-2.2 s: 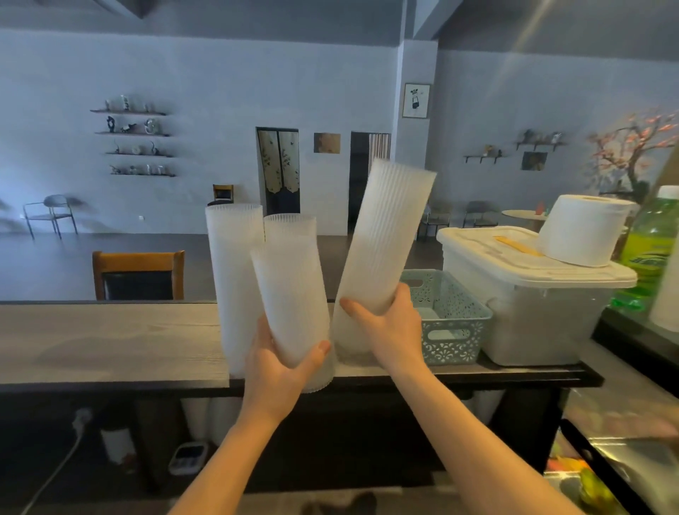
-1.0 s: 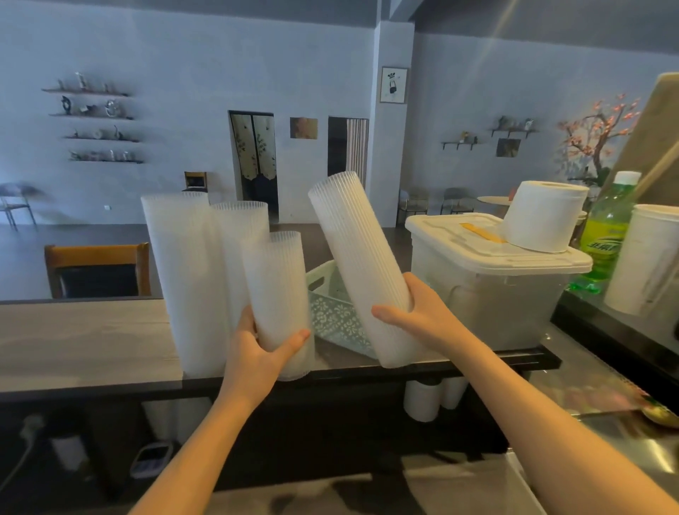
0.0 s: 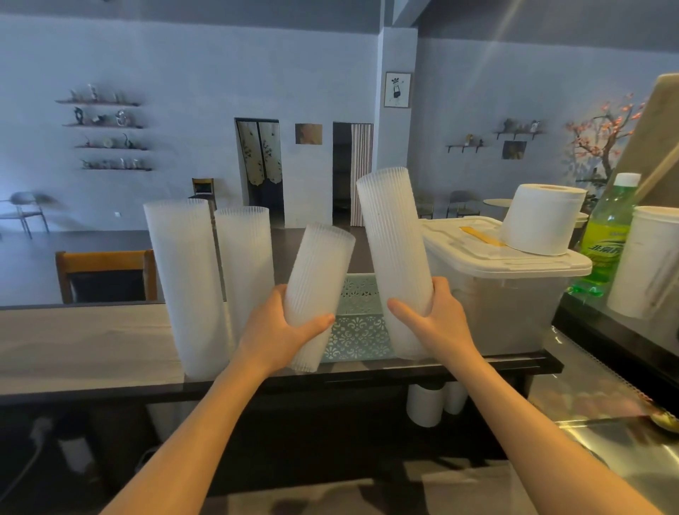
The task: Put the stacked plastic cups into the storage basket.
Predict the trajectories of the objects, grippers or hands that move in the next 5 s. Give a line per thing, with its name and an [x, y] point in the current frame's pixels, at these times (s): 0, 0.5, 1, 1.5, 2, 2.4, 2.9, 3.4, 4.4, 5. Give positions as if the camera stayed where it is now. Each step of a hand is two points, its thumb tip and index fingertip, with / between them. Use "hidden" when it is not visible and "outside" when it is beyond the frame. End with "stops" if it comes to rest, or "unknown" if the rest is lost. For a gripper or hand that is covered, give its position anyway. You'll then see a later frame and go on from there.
short stack of ribbed clear plastic cups: [315, 295] [310, 249] [314, 248] [309, 281] [312, 281] [316, 283] [312, 283] [292, 280] stops
tall stack of ribbed clear plastic cups: [398, 261] [410, 257] [388, 199] [353, 232] [332, 242] [315, 235] [299, 239] stops
tallest stack of ribbed clear plastic cups: [190, 291] [190, 291] [190, 291] [190, 291] [190, 291] [190, 291] [190, 291] [190, 291] [194, 285] [146, 267]
left hand: [329, 315]/[296, 284] [333, 267]/[290, 243] [339, 274]/[294, 247] [328, 306]/[291, 284] [330, 302]/[293, 276] [331, 305]/[292, 274] [327, 302]/[291, 274] [274, 316]/[264, 303] [224, 330]/[176, 303] [197, 322]/[153, 305]
right hand: [389, 302]/[420, 283] [394, 296]/[421, 283] [363, 241]/[395, 228] [330, 271]/[361, 248] [328, 299]/[333, 281] [325, 297]/[327, 279] [339, 290]/[333, 287] [315, 270]/[317, 262] [224, 311]/[278, 270] [219, 324]/[270, 282]

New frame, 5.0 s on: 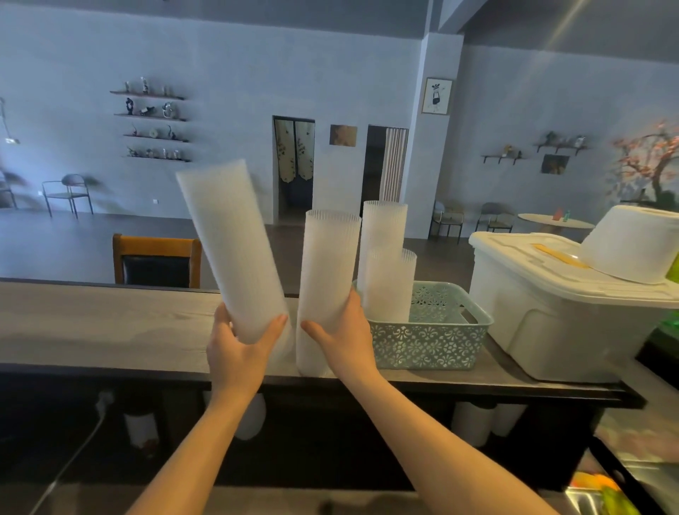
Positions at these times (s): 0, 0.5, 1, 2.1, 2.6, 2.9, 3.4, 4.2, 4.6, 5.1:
tallest stack of ribbed clear plastic cups: [240, 260] [292, 186] [404, 210] [419, 242] [431, 239] [487, 246] [517, 224] [461, 254] [446, 267] [449, 269]
medium stack of ribbed clear plastic cups: [325, 291] [357, 293] [508, 307] [453, 277] [441, 277] [440, 259] [440, 259] [432, 276] [422, 277] [429, 278]
left hand: [282, 318]/[241, 297] [341, 293]/[292, 243] [442, 301]/[391, 256] [446, 310]/[401, 276] [453, 310]/[403, 268] [515, 328]/[451, 272] [446, 309]/[422, 278] [431, 316]/[402, 284] [421, 313]/[394, 282] [427, 304]/[404, 295]
right hand: [299, 322]/[345, 284] [321, 329]/[353, 292] [468, 335]/[511, 309] [432, 314]/[461, 288] [423, 307]/[439, 290] [482, 283]/[481, 256] [490, 247]/[513, 237] [439, 271]/[458, 258] [429, 295]/[446, 262] [442, 287]/[457, 265]

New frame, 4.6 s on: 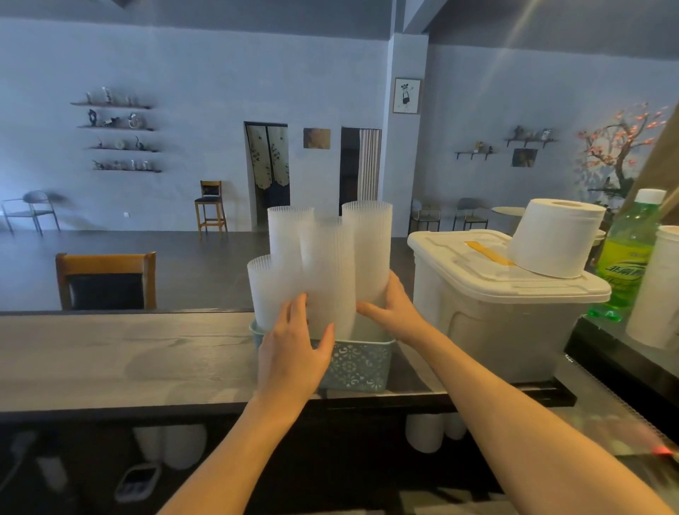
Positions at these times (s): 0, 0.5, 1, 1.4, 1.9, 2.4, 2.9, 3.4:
short stack of ribbed clear plastic cups: [266, 299] [266, 299] [266, 299] [282, 304] [319, 301] stops
tall stack of ribbed clear plastic cups: [289, 265] [289, 265] [289, 265] [294, 263] [296, 277] [319, 278] stops
tallest stack of ribbed clear plastic cups: [368, 273] [374, 274] [375, 273] [380, 268] [377, 270] [389, 270] stops
medium stack of ribbed clear plastic cups: [329, 287] [341, 287] [338, 287] [344, 286] [347, 287] [365, 283] stops
blue-green perforated storage basket: [334, 358] [334, 358] [334, 358] [320, 357] [323, 355] [334, 353] [360, 351] [365, 350]
left hand: [334, 325]/[307, 294] [342, 314]/[321, 306] [322, 317]/[304, 298] [293, 317]/[263, 275] [298, 329]/[270, 283] [305, 335]/[276, 307] [326, 338]/[304, 306] [340, 350]/[310, 316]
right hand: [351, 303]/[372, 267] [367, 293]/[385, 269] [376, 283]/[399, 267] [323, 318]/[366, 291] [336, 320]/[368, 301] [360, 333]/[378, 319] [399, 332]/[407, 329] [399, 345]/[408, 332]

